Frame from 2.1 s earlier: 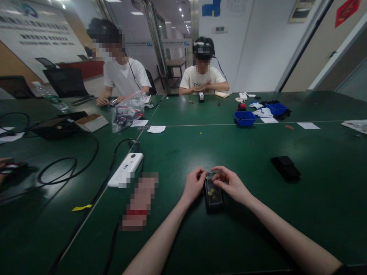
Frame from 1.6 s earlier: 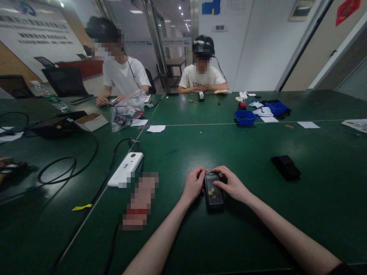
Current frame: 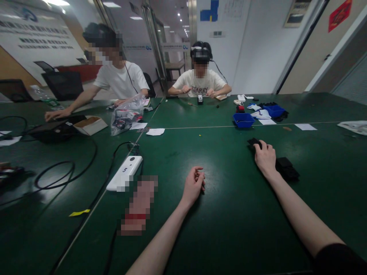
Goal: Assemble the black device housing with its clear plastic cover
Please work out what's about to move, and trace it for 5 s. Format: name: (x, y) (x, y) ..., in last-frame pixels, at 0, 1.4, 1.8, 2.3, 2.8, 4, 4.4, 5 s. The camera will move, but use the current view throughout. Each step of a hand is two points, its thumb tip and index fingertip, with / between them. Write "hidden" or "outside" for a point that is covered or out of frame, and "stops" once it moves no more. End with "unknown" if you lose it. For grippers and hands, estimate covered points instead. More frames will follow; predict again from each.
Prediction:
black plastic device housing: (286, 170) (283, 160) (243, 163) (215, 192) (215, 196) stops
clear plastic cover: hidden hidden (280, 167) (280, 167) (280, 167) (233, 177) (228, 182) (214, 191)
left hand: (204, 174)/(203, 170) (205, 175)/(205, 173) (205, 176)/(207, 174) (207, 175)/(207, 175) (208, 176)/(207, 181) stops
right hand: (257, 151)/(253, 144) (274, 157)/(286, 150) (239, 161)/(242, 152) (219, 178)/(213, 174) (223, 178)/(218, 178) (228, 175)/(228, 174) (226, 173)/(222, 166) (215, 183)/(213, 174)

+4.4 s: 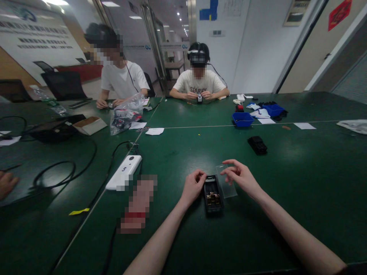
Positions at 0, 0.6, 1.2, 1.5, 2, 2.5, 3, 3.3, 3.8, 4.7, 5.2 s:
black plastic device housing: (257, 145) (257, 145) (257, 145) (257, 145) (257, 145) (257, 145) (257, 145) (257, 145) (257, 145) (258, 144) (218, 171)
black plastic device housing: (213, 195) (213, 195) (213, 195) (213, 195) (213, 195) (213, 187) (254, 161) (276, 166) (280, 170) stops
clear plastic cover: (227, 181) (213, 190) (213, 191) (213, 192) (213, 192) (213, 185) hidden hidden hidden hidden hidden
left hand: (207, 175)/(206, 180) (207, 175)/(206, 180) (207, 176)/(206, 180) (207, 176)/(206, 180) (210, 180)/(207, 179) (209, 176)/(204, 174) (210, 177)/(207, 173) (211, 178)/(207, 174) (211, 178)/(208, 175) (211, 178)/(208, 179) (207, 174)/(206, 170)
right hand: (225, 172)/(221, 165) (214, 182)/(212, 173) (214, 184)/(210, 175) (215, 183)/(210, 176) (215, 183)/(211, 174) (212, 186)/(211, 168) (252, 168)/(243, 155) (273, 171)/(264, 158) (261, 160)/(263, 149) (255, 148)/(264, 142) (221, 169)/(220, 175)

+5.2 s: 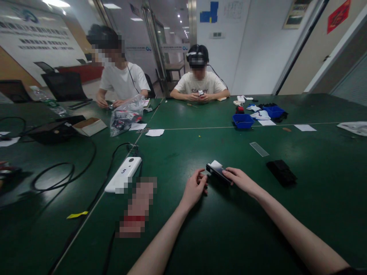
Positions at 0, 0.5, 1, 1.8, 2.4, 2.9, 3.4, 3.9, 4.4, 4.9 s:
black plastic device housing: (219, 173) (209, 193) (212, 197) (212, 197) (212, 196) (212, 197) (213, 198) (213, 197) (213, 196) (210, 186)
clear plastic cover: (259, 149) (259, 149) (259, 149) (226, 173) (227, 178) (216, 188) (212, 192) (213, 193) (213, 193) (211, 184)
left hand: (208, 177)/(207, 172) (204, 174)/(205, 176) (207, 177)/(207, 179) (207, 176)/(208, 178) (207, 176)/(208, 179) (207, 177)/(208, 179) (207, 176)/(207, 179) (208, 176)/(207, 179) (210, 178)/(207, 178) (204, 174)/(201, 172)
right hand: (222, 171)/(221, 177) (215, 189)/(217, 200) (242, 159)/(244, 152) (222, 173)/(222, 171) (225, 177)/(220, 169) (216, 179)/(218, 169) (212, 185)/(210, 175) (215, 184)/(210, 176) (214, 184)/(210, 173) (211, 187)/(208, 170)

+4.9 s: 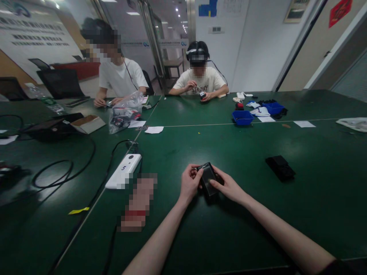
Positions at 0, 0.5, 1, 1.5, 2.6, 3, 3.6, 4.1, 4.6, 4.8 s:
black plastic device housing: (210, 181) (242, 152) (252, 143) (256, 143) stops
clear plastic cover: (210, 179) (237, 151) hidden hidden hidden hidden hidden hidden hidden hidden
black plastic device housing: (280, 167) (280, 167) (280, 167) (280, 167) (242, 167) (215, 188) (213, 192) stops
left hand: (203, 170)/(201, 168) (204, 169)/(203, 167) (206, 171)/(206, 173) (205, 171)/(206, 173) (206, 172)/(207, 174) (207, 172)/(207, 173) (207, 174)/(206, 178) stops
right hand: (211, 182)/(207, 166) (240, 157)/(244, 144) (254, 148)/(251, 144) (252, 153)/(251, 142) (243, 158)/(241, 154) (218, 175)/(212, 173) (218, 181)/(212, 180) (259, 158)/(262, 153) (240, 167)/(239, 166) (227, 174)/(224, 177)

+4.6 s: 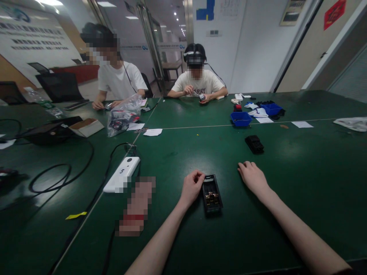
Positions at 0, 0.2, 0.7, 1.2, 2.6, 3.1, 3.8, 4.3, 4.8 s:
black plastic device housing: (212, 195) (212, 195) (212, 194) (212, 195) (213, 195) (212, 190) (211, 182) (266, 166) (275, 167)
clear plastic cover: hidden hidden (228, 179) (211, 188) (212, 191) (212, 187) (211, 180) (262, 166) hidden
left hand: (205, 176)/(205, 180) (206, 176)/(205, 180) (206, 175)/(205, 180) (205, 175)/(205, 180) (205, 174)/(205, 180) (209, 180)/(206, 174) (209, 178)/(203, 171) (207, 176)/(206, 174) (207, 177)/(206, 176)
right hand: (239, 169)/(238, 167) (226, 175)/(223, 178) (227, 164)/(223, 166) (212, 182)/(210, 171) (213, 185)/(208, 176) (213, 179)/(209, 175) (213, 185)/(211, 165) (269, 171)/(263, 160) (268, 173)/(268, 167)

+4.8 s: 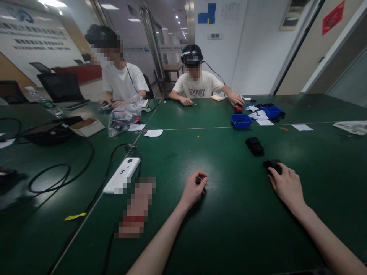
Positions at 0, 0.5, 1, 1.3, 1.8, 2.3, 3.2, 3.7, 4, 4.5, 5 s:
black plastic device housing: (255, 146) (254, 147) (256, 144) (234, 157) (209, 186) (210, 193) stops
clear plastic cover: hidden hidden hidden (255, 148) (255, 148) (255, 148) (235, 166) (225, 177) (226, 177) (226, 177) (213, 187)
left hand: (207, 179)/(207, 178) (208, 179)/(208, 180) (208, 179)/(208, 182) (207, 178)/(208, 177) (203, 173)/(202, 170) (205, 177)/(206, 176) stops
right hand: (269, 176)/(268, 169) (252, 151)/(258, 141) (254, 147)/(261, 141) (236, 158)/(236, 153) (214, 181)/(209, 183) (242, 157)/(248, 149) (224, 173)/(225, 169) (226, 179)/(215, 171) (226, 177)/(217, 172) (224, 172)/(218, 168) (213, 180)/(214, 169)

